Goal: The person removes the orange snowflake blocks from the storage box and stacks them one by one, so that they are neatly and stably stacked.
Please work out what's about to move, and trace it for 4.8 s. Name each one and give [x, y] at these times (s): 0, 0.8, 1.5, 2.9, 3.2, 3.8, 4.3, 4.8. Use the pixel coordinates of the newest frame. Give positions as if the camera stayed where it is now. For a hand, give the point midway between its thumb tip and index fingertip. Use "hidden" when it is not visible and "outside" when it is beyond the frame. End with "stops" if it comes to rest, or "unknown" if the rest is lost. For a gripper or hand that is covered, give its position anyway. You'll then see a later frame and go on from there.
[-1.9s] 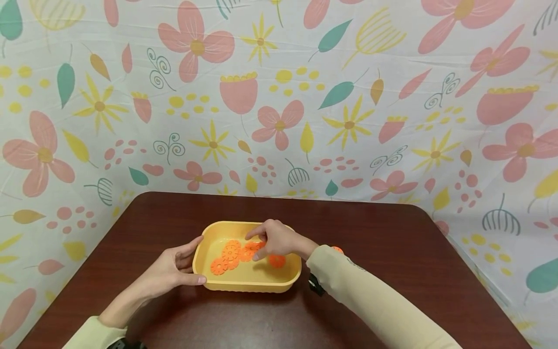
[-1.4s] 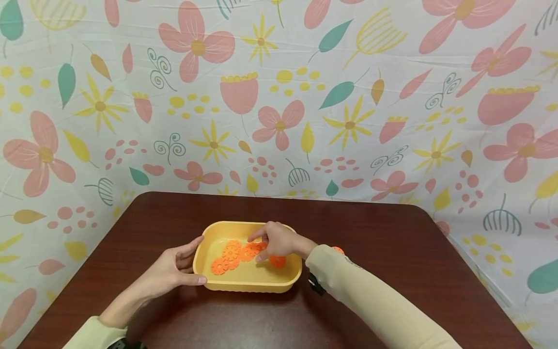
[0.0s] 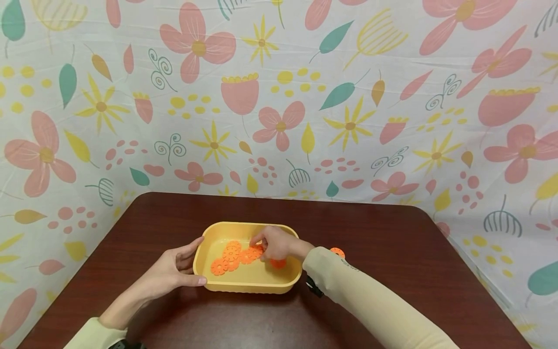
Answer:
orange snowflake block: [254, 252] [254, 255] [253, 257] [249, 255] [250, 254] [252, 253] [259, 249] [275, 243]
right hand: [264, 253] [263, 259] [263, 259] [260, 257] [261, 255] [263, 254] [269, 250] [286, 244]

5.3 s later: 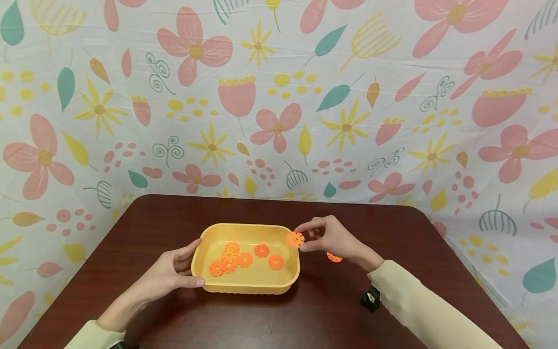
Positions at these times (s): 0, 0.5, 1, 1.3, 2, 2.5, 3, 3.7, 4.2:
orange snowflake block: [295, 239] [319, 240] [334, 247] [336, 250] [335, 253] stops
right hand: [307, 241] [331, 241] [346, 246] [348, 250] [346, 254] [346, 255] [346, 255] [343, 252] [326, 248]

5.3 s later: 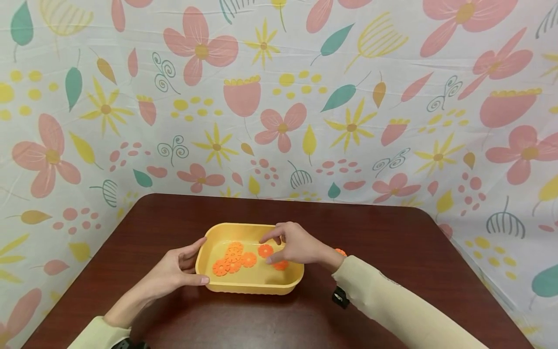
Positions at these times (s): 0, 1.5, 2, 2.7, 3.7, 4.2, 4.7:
right hand: [271, 253] [259, 259] stops

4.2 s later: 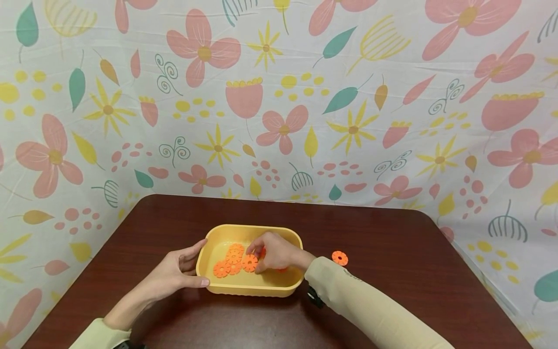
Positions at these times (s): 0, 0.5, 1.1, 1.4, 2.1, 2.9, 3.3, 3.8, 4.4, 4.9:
orange snowflake block: [249, 263] [249, 260] [252, 257] [258, 255] [276, 249] [305, 246] [320, 248] [333, 252] [342, 255] [341, 256]
right hand: [260, 265] [260, 262] [262, 258] [267, 255] [286, 250] [316, 248] [330, 249] [343, 253] [354, 254] [353, 255]

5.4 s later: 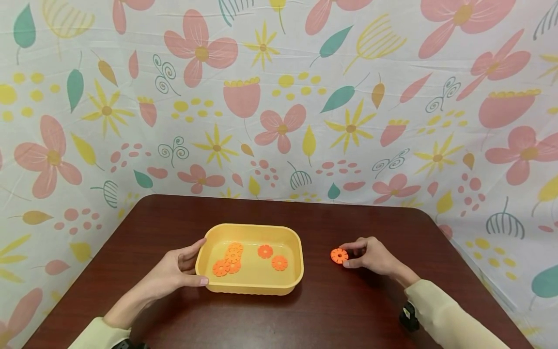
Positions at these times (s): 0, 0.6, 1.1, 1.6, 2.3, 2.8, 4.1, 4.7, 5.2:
right hand: [351, 255] [350, 256] [350, 256] [351, 255] [337, 252] [314, 247] [250, 262] [245, 266] [238, 270]

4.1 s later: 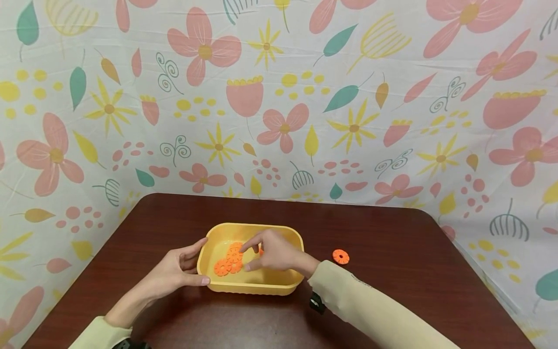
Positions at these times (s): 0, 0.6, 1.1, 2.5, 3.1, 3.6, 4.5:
right hand: [251, 262] [246, 266] [240, 270] [239, 257] [233, 262] stops

